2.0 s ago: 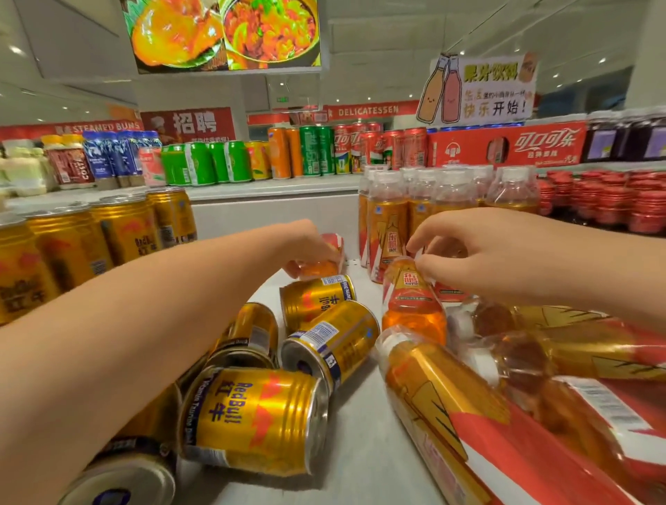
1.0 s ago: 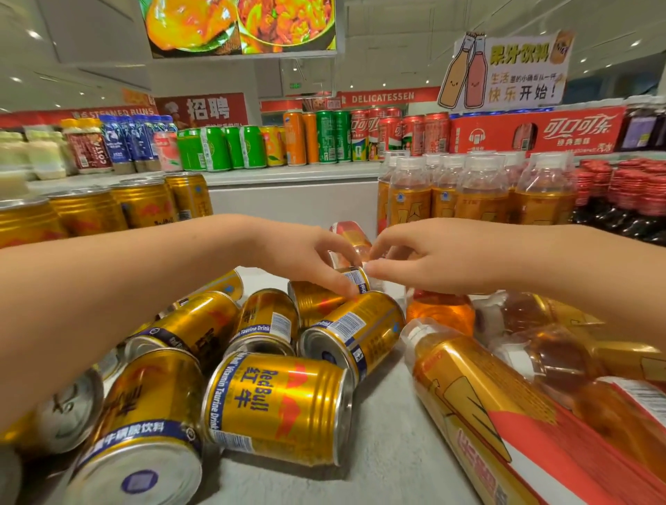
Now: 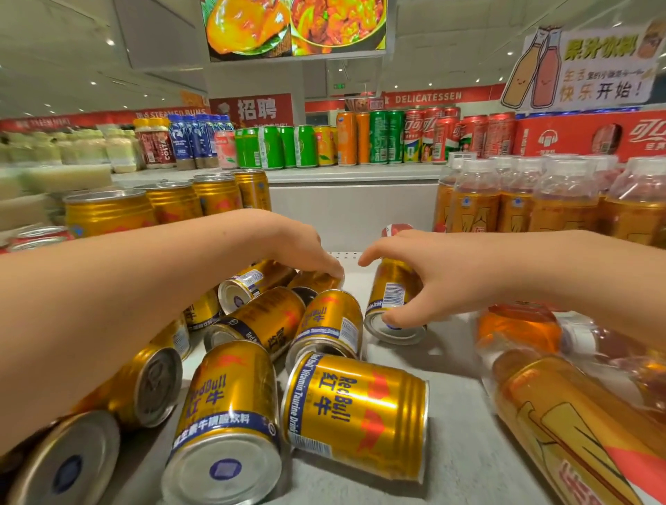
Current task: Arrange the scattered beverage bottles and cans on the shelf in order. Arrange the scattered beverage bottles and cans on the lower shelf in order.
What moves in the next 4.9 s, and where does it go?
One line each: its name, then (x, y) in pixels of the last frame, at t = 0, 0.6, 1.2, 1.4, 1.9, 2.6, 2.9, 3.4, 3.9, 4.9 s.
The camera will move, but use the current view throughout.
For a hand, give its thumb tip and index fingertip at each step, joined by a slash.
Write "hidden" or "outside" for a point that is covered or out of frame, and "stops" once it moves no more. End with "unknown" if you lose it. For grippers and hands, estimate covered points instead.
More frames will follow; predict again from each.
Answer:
amber drink bottle with red label: (396, 231) (396, 231) (417, 262) (420, 265) (431, 289) (445, 305) stops
gold Red Bull can: (395, 300) (377, 303) (384, 302) stops
left hand: (346, 268)/(317, 265) (342, 264)/(317, 263) (398, 261)/(427, 239) (399, 265)/(433, 245) (404, 276)/(447, 260) (436, 303)/(448, 271) (521, 416)/(454, 349) outside/(471, 485) outside outside
right hand: (381, 316)/(355, 258) (371, 291)/(318, 266) (448, 277)/(425, 265) (467, 269)/(433, 263) (499, 251)/(465, 237) (485, 283)/(457, 277) (527, 340)/(486, 331) (657, 430)/(569, 410) outside outside

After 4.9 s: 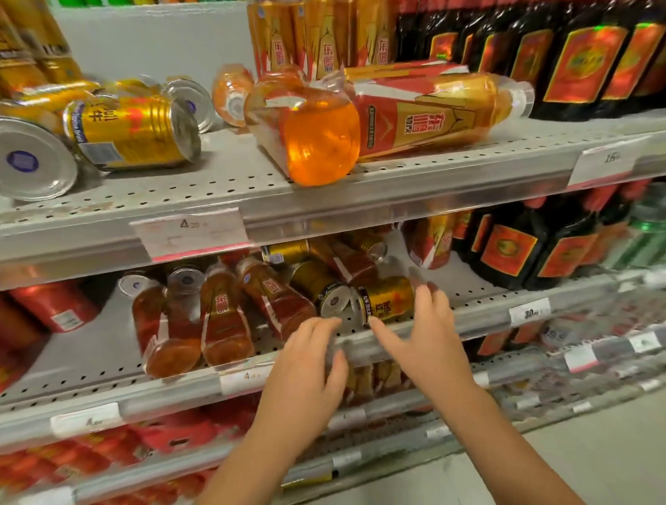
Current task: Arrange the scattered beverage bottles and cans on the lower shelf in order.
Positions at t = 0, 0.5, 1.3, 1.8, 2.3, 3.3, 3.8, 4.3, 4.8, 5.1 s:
gold Red Bull can: (385, 300) (400, 295) (424, 290) (344, 286) (110, 351) (107, 345) (82, 322) (102, 322) (79, 326) (67, 332)
gold Red Bull can: (364, 243) (364, 243) (375, 236) (248, 286) (51, 367) (69, 364) (68, 360) (61, 365) (56, 364) (31, 380)
left hand: (345, 346)/(344, 315) (376, 241)/(362, 229) (389, 242)/(372, 226) (272, 284)/(225, 257) (45, 376)/(11, 381) (39, 387)/(4, 350) (40, 389)/(9, 355) (40, 383)/(26, 373) (40, 384)/(24, 365) (114, 327)/(119, 316)
right hand: (372, 319)/(410, 294) (383, 317)/(406, 266) (412, 313)/(423, 265) (330, 322)/(348, 249) (67, 399)/(86, 314) (102, 345)/(27, 338) (49, 324)/(47, 287) (91, 346)/(69, 305) (62, 344)/(61, 301) (181, 304)/(173, 284)

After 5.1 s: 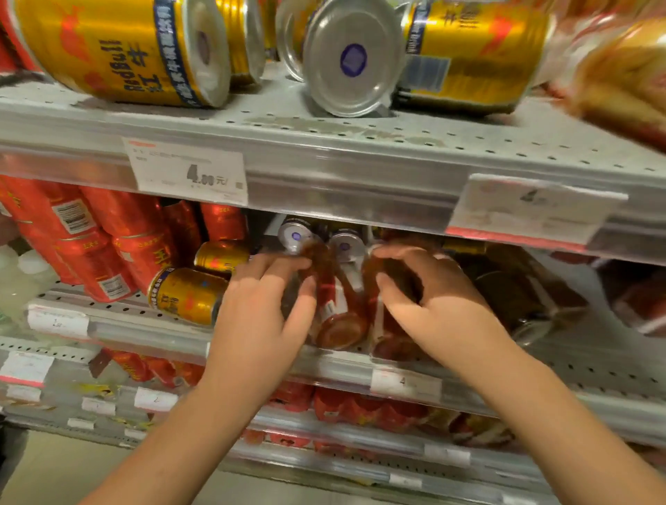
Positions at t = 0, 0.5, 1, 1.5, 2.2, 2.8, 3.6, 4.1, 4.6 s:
gold Red Bull can: (515, 307) (515, 307) (514, 313) (543, 322) (569, 320) (486, 318) (278, 278) (274, 289) (271, 299)
amber drink bottle with red label: (546, 286) (546, 286) (527, 273) (596, 307) (640, 308) (627, 311) stops
amber drink bottle with red label: (456, 292) (456, 292) (456, 292) (456, 292) (456, 292) (456, 292) (456, 292) (443, 297) (497, 311)
amber drink bottle with red label: (387, 307) (387, 307) (387, 307) (387, 307) (387, 307) (387, 307) (387, 307) (387, 307) (398, 283)
left hand: (308, 280)/(306, 268) (548, 320)/(518, 293) (564, 322)/(517, 276) (563, 332)/(558, 285) (604, 314)/(553, 289) (529, 322)/(476, 291) (294, 295)/(272, 247) (323, 290)/(310, 258) (442, 306)/(396, 258)
right hand: (377, 279)/(370, 252) (606, 340)/(605, 308) (542, 294)/(537, 274) (634, 333)/(649, 301) outside (526, 380)/(529, 302) (355, 342)/(362, 317) (440, 323)/(469, 291) (502, 344)/(524, 307)

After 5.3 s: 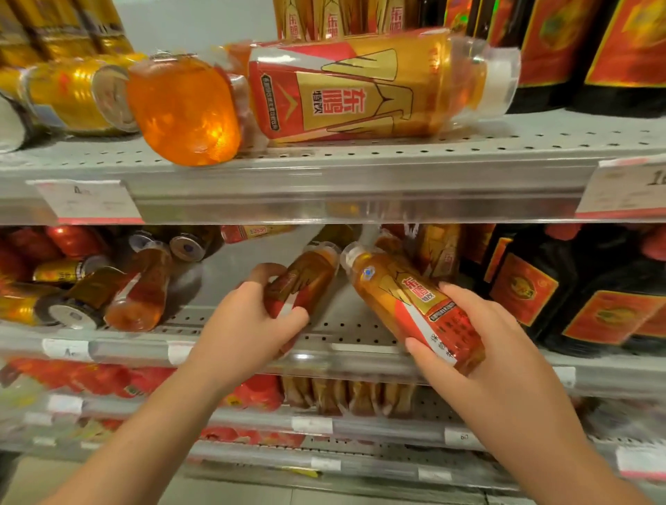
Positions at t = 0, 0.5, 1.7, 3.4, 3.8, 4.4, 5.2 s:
amber drink bottle with red label: (416, 307) (485, 322) (399, 262) stops
amber drink bottle with red label: (302, 286) (351, 288) (361, 299) stops
gold Red Bull can: (335, 237) (335, 237) (300, 239) (201, 269) (189, 263) outside outside
gold Red Bull can: hidden hidden hidden (326, 205) (325, 199) (165, 225) (191, 291)
left hand: (303, 312)/(291, 276) (367, 289)/(343, 271) (318, 222)/(311, 228) (271, 257)/(252, 232) (268, 259)/(249, 234) (148, 253)/(138, 216) (161, 263)/(157, 224)
right hand: (405, 350)/(435, 279) (474, 360)/(509, 294) (403, 316)/(416, 257) (338, 208)/(339, 189) (337, 215)/(342, 193) (168, 234)/(199, 204) (191, 309)/(237, 274)

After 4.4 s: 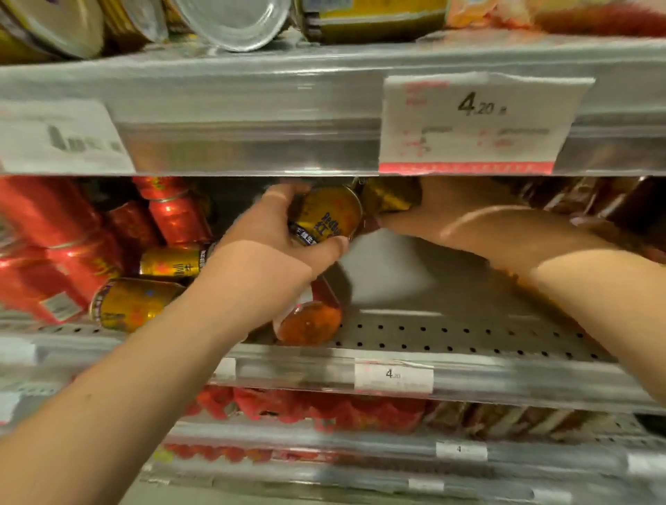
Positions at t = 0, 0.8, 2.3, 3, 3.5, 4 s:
amber drink bottle with red label: (310, 310) (310, 310) (299, 288) (270, 255) (256, 257) (261, 252)
gold Red Bull can: (327, 217) (349, 225) (347, 256) (342, 256) hidden hidden
gold Red Bull can: (390, 196) (395, 290) (388, 308) (388, 308) (388, 308) (276, 324)
left hand: (349, 236)/(319, 184) (365, 250)/(340, 197) (276, 322)/(328, 258) (257, 297)/(258, 211) (236, 307)/(232, 211) (236, 296)/(233, 218)
right hand: (365, 211)/(381, 173) (375, 314)/(415, 268) (353, 271)/(354, 223) (315, 268)/(325, 228) (301, 254)/(311, 239) (295, 267)/(306, 264)

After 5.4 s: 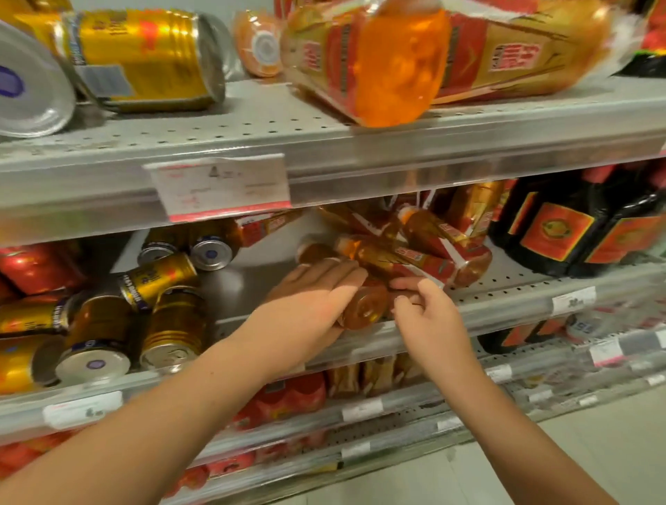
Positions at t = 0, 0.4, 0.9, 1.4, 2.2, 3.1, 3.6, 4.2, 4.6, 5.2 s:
amber drink bottle with red label: (265, 225) (265, 225) (265, 225) (265, 225) (260, 221) (281, 235) (277, 239) (275, 252) stops
gold Red Bull can: (212, 246) (212, 246) (212, 246) (212, 246) (207, 246) (193, 249) (190, 248) (195, 245) (188, 245) (169, 248)
gold Red Bull can: (160, 247) (160, 247) (160, 247) (160, 247) hidden hidden hidden (123, 245) (127, 246) (135, 254)
left hand: (346, 320)/(363, 268) (371, 310)/(373, 271) (329, 290)/(322, 244) (237, 274)/(216, 258) (214, 233)/(208, 214) (193, 231)/(194, 216) (174, 231)/(177, 218) (125, 241)/(130, 234) (127, 245)/(128, 247) (111, 252)/(123, 240)
right hand: (399, 296)/(388, 287) (416, 285)/(407, 284) (377, 262)/(369, 240) (320, 226)/(314, 211) (278, 240)/(253, 207) (287, 222)/(264, 209) (288, 216)/(261, 211) (178, 230)/(195, 226) (162, 240)/(181, 225) (173, 224)/(167, 230)

